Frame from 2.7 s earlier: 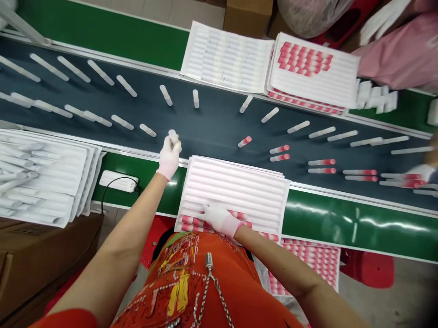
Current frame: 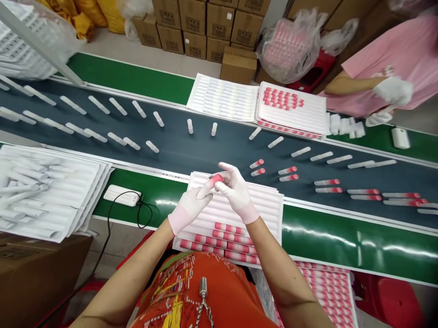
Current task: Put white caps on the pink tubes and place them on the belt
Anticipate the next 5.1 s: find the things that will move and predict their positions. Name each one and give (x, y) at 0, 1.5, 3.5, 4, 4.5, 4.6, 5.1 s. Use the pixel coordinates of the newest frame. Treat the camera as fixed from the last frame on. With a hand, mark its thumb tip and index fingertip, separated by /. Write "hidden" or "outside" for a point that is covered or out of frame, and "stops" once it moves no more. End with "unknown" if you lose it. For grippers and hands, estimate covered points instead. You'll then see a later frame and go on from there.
frosted white tube: (207, 187) (263, 165) stops
pink cap: (217, 179) (270, 162) stops
frosted white tube: (153, 147) (174, 164) (230, 185) (261, 171) (266, 173) stops
pink cap: hidden (222, 221) (235, 182) (268, 169) (272, 171) stops
frosted white tube: hidden (162, 140) (162, 140) (162, 140) (176, 146) (176, 148) (228, 189)
pink cap: hidden hidden hidden hidden (238, 229) (242, 227) (234, 177)
left hand: (211, 196)/(208, 200) (180, 169)/(178, 164) unknown
right hand: (215, 182)/(219, 169) (223, 232)/(223, 234) (221, 192)/(219, 189) (262, 168)/(262, 169) (243, 234)/(235, 231) (244, 236)/(237, 236) (236, 179)/(233, 167)

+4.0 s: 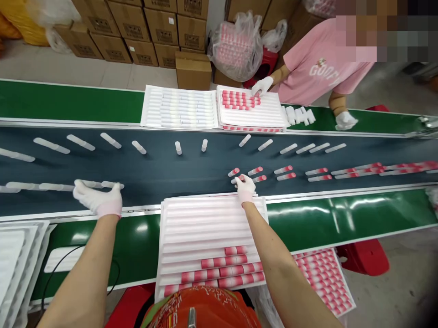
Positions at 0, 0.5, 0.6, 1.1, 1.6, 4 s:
frosted white tube: (113, 185) (119, 186) (120, 187) (197, 224) (200, 234) (236, 178)
pink cap: hidden (228, 251) (231, 246) (206, 204) (212, 223) (242, 175)
left hand: (123, 182)/(88, 178) (123, 181)/(115, 179) (122, 184)/(117, 182) (202, 234)/(207, 224) (207, 254)/(195, 249) unknown
right hand: (237, 176)/(238, 176) (234, 254)/(225, 254) (235, 256)/(229, 258) (207, 210)/(202, 193) (210, 234)/(204, 220) (241, 246)/(228, 243)

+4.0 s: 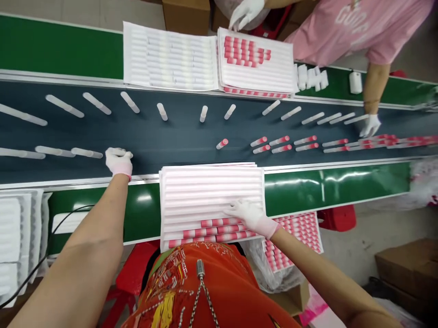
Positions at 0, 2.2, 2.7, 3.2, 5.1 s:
pink cap: (229, 209) (244, 154) stops
frosted white tube: hidden (108, 150) (114, 159) (186, 191) (219, 145)
pink cap: hidden hidden (187, 230) (191, 185) (224, 140)
right hand: (238, 209)/(226, 207) (236, 157)/(242, 150) (192, 237)/(191, 238) (195, 176)/(201, 172) (207, 204)/(200, 201)

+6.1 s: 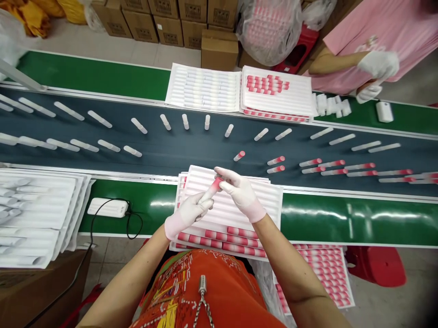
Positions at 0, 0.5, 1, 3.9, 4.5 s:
frosted white tube: (207, 194) (214, 180) (260, 168) stops
pink cap: (218, 183) (226, 174) (268, 165) stops
frosted white tube: (133, 151) (133, 151) (141, 145) (237, 162) (237, 162)
frosted white tube: hidden hidden (117, 144) (155, 171) (193, 195)
pink cap: hidden hidden hidden (190, 228) (204, 187)
left hand: (216, 200)/(209, 207) (203, 193)/(196, 174) (149, 152)/(143, 146) (162, 174)/(159, 166) (197, 204)/(200, 204)
right hand: (217, 184)/(213, 172) (224, 175)/(225, 171) (241, 176)/(248, 168) (189, 243)/(182, 234) (207, 187)/(210, 188)

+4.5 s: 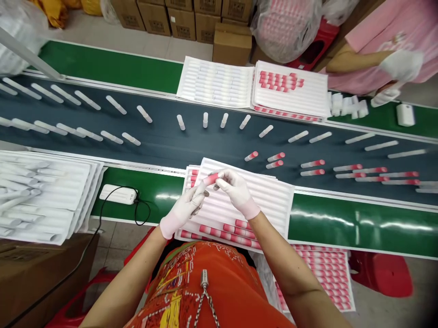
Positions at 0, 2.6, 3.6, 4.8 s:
frosted white tube: (201, 186) (268, 158) stops
pink cap: (213, 179) (275, 156) stops
frosted white tube: (131, 138) (176, 162) (229, 167) (258, 151)
pink cap: hidden hidden (242, 162) (264, 148)
frosted white tube: hidden (135, 137) (135, 137) (198, 178)
left hand: (206, 194)/(207, 195) (183, 170)/(183, 167) (201, 183)/(198, 162) (212, 192)/(209, 190)

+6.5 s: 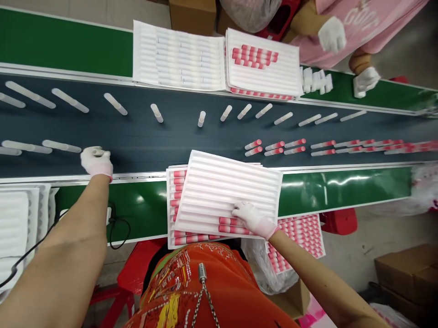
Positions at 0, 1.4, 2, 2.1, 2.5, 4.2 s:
frosted white tube: (96, 152) (206, 189) (240, 152) (244, 152) stops
pink cap: (237, 210) (212, 185) (246, 149) (251, 150) stops
frosted white tube: hidden (80, 146) (80, 146) (80, 146) (110, 137) (257, 156)
pink cap: hidden hidden hidden hidden (227, 221) (264, 155)
left hand: (108, 142)/(102, 145) (216, 193)/(217, 197) (93, 159)/(59, 159) (101, 153)/(69, 154) (118, 142)/(109, 139) (111, 166)/(94, 148)
right hand: (236, 217)/(236, 220) (207, 199)/(205, 193) (238, 148)/(243, 140) (242, 154)/(252, 144) (230, 223)/(223, 213) (259, 149)/(262, 152)

